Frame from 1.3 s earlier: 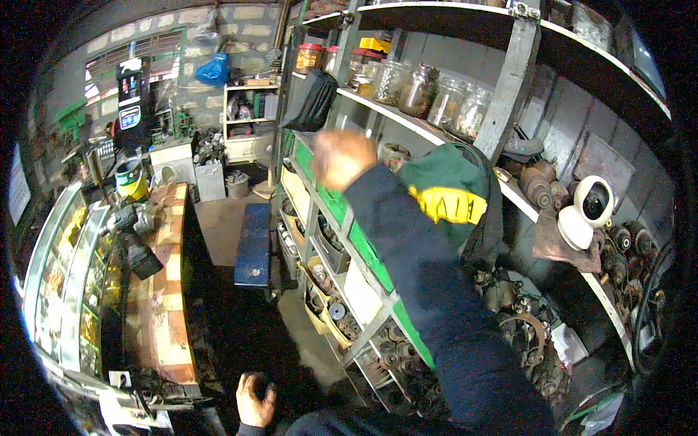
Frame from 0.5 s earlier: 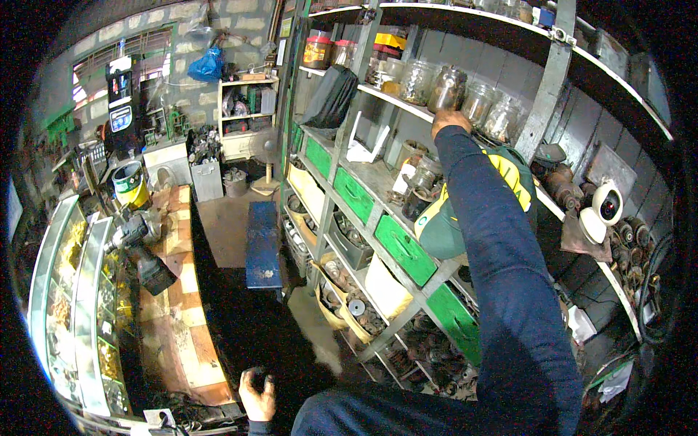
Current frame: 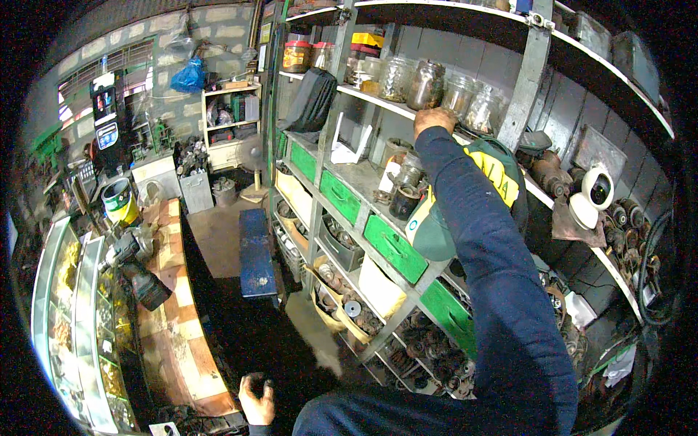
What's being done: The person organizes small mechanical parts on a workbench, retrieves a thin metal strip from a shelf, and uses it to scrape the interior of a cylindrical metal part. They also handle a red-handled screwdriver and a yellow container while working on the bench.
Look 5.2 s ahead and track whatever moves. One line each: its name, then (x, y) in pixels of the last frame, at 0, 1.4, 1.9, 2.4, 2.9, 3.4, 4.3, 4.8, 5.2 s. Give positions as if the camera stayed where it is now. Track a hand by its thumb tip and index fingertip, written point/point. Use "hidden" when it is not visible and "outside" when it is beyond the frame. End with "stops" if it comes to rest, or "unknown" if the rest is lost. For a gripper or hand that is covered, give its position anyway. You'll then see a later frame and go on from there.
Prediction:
orange hacksaw blade: hidden hidden hidden (436, 129) (405, 214) (294, 383) outside hidden hidden
left hand: (268, 384)/(257, 376) (343, 275)/(333, 253) (413, 132)/(423, 113) (427, 131)/(434, 109) (369, 183)/(364, 171) (320, 425)/(312, 420) unknown
right hand: (428, 117)/(431, 117) (421, 115)/(421, 115) (413, 118)/(415, 117) (430, 161)/(437, 157) (426, 249)/(432, 240) (291, 358)/(293, 362) outside unknown

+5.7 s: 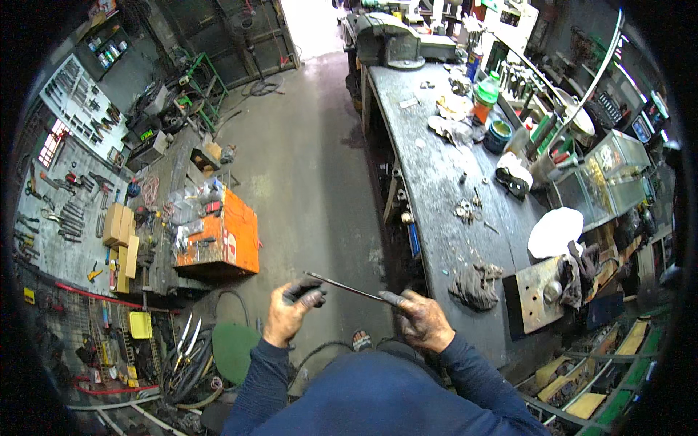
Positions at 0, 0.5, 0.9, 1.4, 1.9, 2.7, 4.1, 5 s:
orange hacksaw blade: (360, 292) (316, 196) (296, 121) (296, 56) (336, 32) (353, 37) stops
left hand: (321, 295)/(322, 282) (283, 189)/(281, 185) (270, 124)/(272, 126) (288, 50)/(290, 51) (317, 39)/(318, 39) (355, 38)/(367, 26) stops
right hand: (405, 318)/(382, 294) (345, 208)/(333, 202) (317, 127)/(312, 123) (298, 59)/(296, 61) (333, 32)/(339, 40) (349, 39)/(355, 39) stops

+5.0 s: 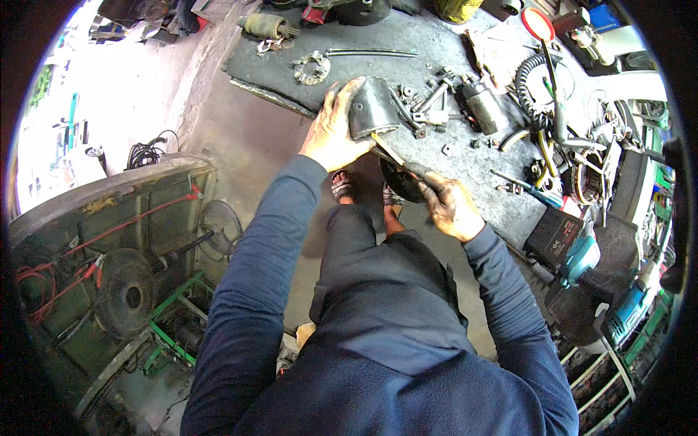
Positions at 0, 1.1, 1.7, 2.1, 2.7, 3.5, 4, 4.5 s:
orange hacksaw blade: (395, 156) (399, 151) (399, 150) (491, 178) (494, 173) stops
left hand: (367, 141)/(356, 77) (372, 140)/(355, 76) (376, 139)/(358, 76) (376, 145)/(358, 79) (348, 146)/(355, 82) (265, 67)/(259, 47) outside outside
right hand: (421, 185)/(408, 166) (427, 171)/(413, 157) (433, 174)/(415, 152) (500, 207)/(503, 193) (492, 186)/(507, 174) (476, 155)/(490, 139) (474, 204)/(486, 192) (458, 242)/(468, 238)

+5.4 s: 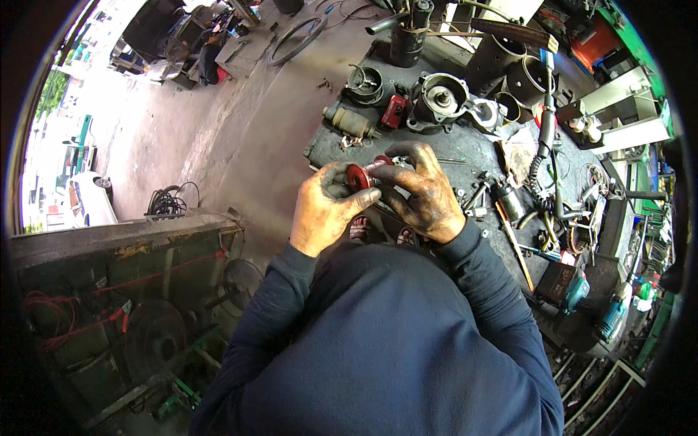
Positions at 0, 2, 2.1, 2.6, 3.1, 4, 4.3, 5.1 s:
red solder spool: (368, 173) (177, 180) (217, 188) (185, 164) (174, 158) (329, 169) (360, 159) (356, 160)
length of solder wire: hidden (380, 187) (414, 223) (374, 219) (347, 265) hidden hidden (377, 214)
left hand: (374, 193)/(361, 172) (170, 175)/(203, 162) (199, 166)/(210, 164) (170, 150)/(183, 153) (163, 144)/(174, 152) (334, 178)/(321, 152) (365, 172)/(357, 138) (351, 225)/(353, 226)
right hand: (388, 195)/(378, 174) (569, 243)/(566, 236) (581, 253)/(578, 244) (608, 309)/(610, 294) (584, 364)/(583, 356) (543, 335)/(542, 334) (493, 284)/(493, 285) (404, 196)/(404, 200)

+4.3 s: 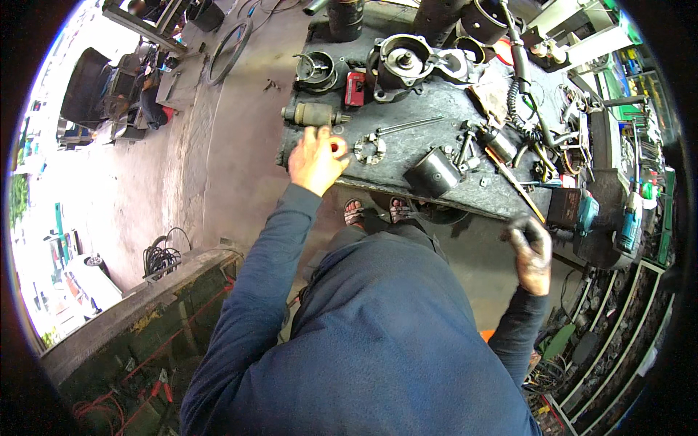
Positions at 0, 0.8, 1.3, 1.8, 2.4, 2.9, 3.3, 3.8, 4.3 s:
length of solder wire: hidden (374, 200) (344, 212) (347, 195) (360, 194) (351, 204) (341, 210) (351, 217) (340, 215)
left hand: (345, 159)/(326, 128) (352, 220)/(354, 220) (329, 227)/(327, 225) (331, 209)/(329, 207) (345, 207)/(341, 205) (336, 219)/(332, 215) (328, 225)/(326, 221) (334, 236)/(332, 233) (326, 232)/(324, 227)
right hand: (509, 233)/(510, 233) (396, 172)/(396, 176) (385, 154)/(372, 143) (443, 147)/(453, 131) (443, 166)/(447, 150) (375, 172)/(371, 153) (472, 95)/(479, 82) (443, 75)/(451, 55) (489, 120)/(470, 97)

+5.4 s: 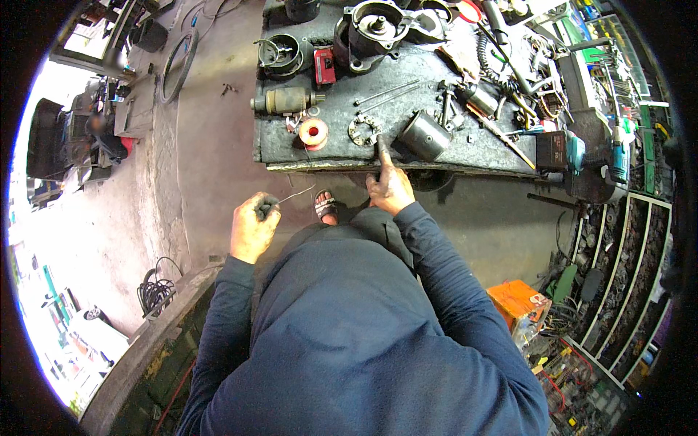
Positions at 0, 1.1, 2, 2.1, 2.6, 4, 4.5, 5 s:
length of solder wire: (292, 196) (315, 211) (324, 178) (332, 179) (335, 205) (317, 173) (330, 186) (360, 173)
yellow open can: (434, 13) (434, 13) (434, 13) (434, 13) (434, 13) (434, 13) (429, 17) (443, 77)
left hand: (275, 209)/(274, 206) (305, 227)/(304, 223) (308, 195)/(304, 192) (316, 194)/(314, 190) (327, 226)/(324, 222) (308, 188)/(305, 185) (316, 208)/(314, 205) (346, 192)/(342, 188)
right hand: (373, 180)/(382, 138) (360, 126)/(359, 119) (471, 84)/(474, 69) (462, 72)/(464, 61) (450, 64)/(450, 64) (513, 34)/(520, 32) (411, 41)/(427, 21) (423, 96)/(435, 67)

